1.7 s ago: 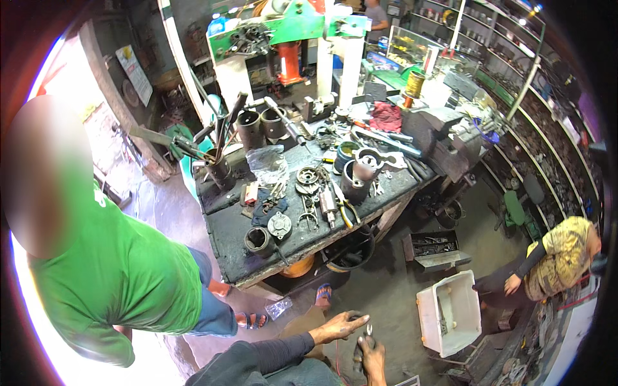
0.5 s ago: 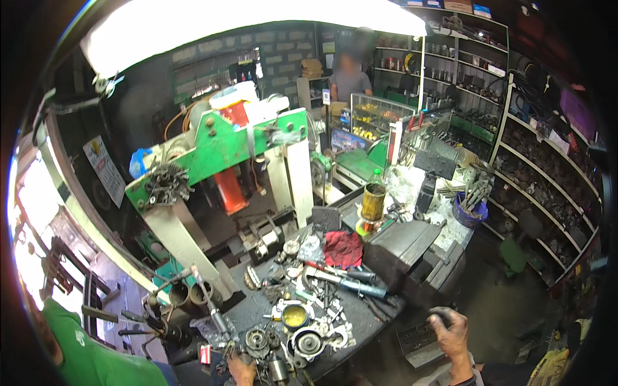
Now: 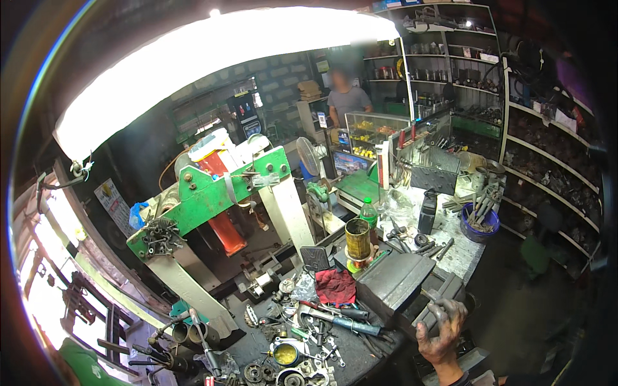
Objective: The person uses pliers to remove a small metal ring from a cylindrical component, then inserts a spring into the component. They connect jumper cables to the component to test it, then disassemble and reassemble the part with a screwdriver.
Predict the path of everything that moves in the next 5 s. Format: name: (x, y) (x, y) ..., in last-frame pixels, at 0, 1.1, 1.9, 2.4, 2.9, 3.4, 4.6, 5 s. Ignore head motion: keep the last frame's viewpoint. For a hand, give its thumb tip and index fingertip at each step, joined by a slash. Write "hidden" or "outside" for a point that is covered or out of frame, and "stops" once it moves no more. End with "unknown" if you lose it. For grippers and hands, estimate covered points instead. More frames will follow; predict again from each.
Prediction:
right hand: (420, 324)/(434, 307) (394, 318)/(406, 299) (398, 317)/(409, 299) stops

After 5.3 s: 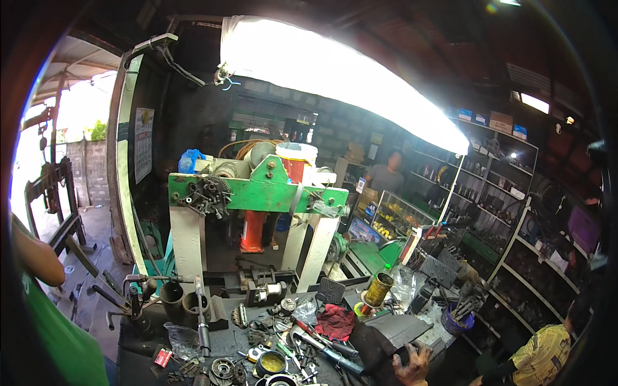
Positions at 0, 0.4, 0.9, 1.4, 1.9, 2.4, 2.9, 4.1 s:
round metal brush holder plate: hidden hidden hidden hidden (234, 372) (236, 369) (236, 382) outside
left hand: outside outside outside outside outside (240, 372)/(230, 366) (226, 382)/(224, 378) outside
right hand: (395, 356)/(407, 344) (395, 357)/(407, 346) (394, 358)/(406, 346) (395, 356)/(407, 344) (405, 348)/(414, 337) stops

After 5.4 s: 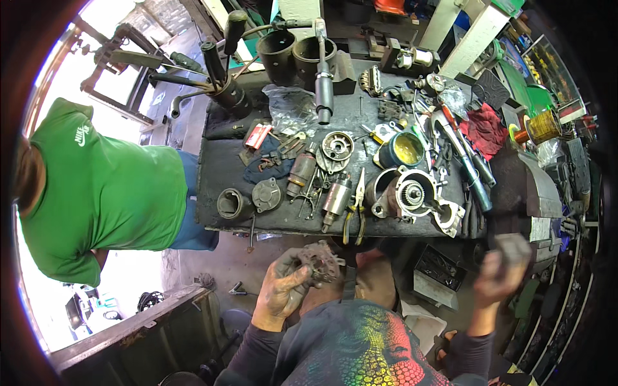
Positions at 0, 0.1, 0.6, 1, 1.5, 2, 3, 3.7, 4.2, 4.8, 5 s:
round metal brush holder plate: (320, 263) (297, 267) (275, 271) (271, 247) (263, 251) (268, 268) (294, 285) (304, 296) (313, 295) stops
small metal screw: hidden hidden hidden hidden hidden (295, 250) (310, 275) (317, 285) (333, 281) (341, 281) (335, 284)
left hand: (307, 266)/(316, 246) (290, 274)/(293, 253) (278, 281)/(269, 252) (277, 254)/(277, 238) (273, 257)/(264, 235) (284, 288)/(258, 248) (311, 308)/(283, 278) (326, 307)/(300, 292) (333, 306)/(314, 293) (344, 317)/(308, 284) (342, 319)/(307, 284)
right hand: (491, 250)/(498, 240) (375, 269)/(377, 257) (314, 189)/(316, 188) (313, 192)/(312, 186) (311, 193)/(308, 186) (306, 260)/(302, 245) (320, 290)/(320, 271) (322, 293)/(322, 279) (332, 284)/(332, 271) (336, 288)/(339, 275) (333, 290)/(336, 279)

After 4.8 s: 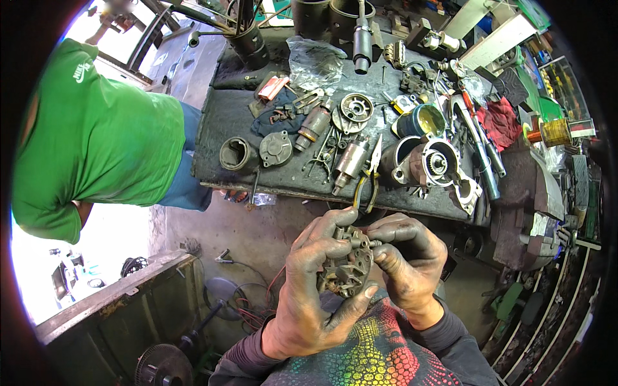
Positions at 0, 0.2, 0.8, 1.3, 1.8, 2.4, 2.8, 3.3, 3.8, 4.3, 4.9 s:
round metal brush holder plate: (346, 262) (345, 260) (352, 250) (363, 251) (407, 238) (411, 232) (395, 220) (380, 185) (392, 186) (435, 178) (418, 182)
screwdriver with blue-black handle: hidden hidden hidden hidden hidden hidden hidden (506, 166) (506, 166) (531, 154) (471, 210)
long red and black tool: (484, 132) (484, 132) (484, 132) (484, 132) (484, 132) (484, 132) (484, 132) (473, 139) stops
left hand: (370, 288)/(343, 241) (370, 290)/(340, 241) (362, 273)/(346, 227) (375, 273)/(361, 231) (414, 249)/(400, 221) (401, 211)/(401, 202) (386, 191)/(385, 187) (373, 151)/(379, 149) (380, 154)/(387, 150) (414, 151)/(434, 144) (415, 145)/(430, 160)
right hand: (368, 250)/(371, 236) (365, 253)/(369, 241) (364, 257)/(379, 226) (377, 258)/(387, 243) (415, 231)/(400, 232) (476, 169)/(475, 166) (488, 174)/(494, 164) (478, 171)/(485, 167) (491, 176)/(501, 170) (526, 148)/(529, 149) (468, 241)/(475, 192)

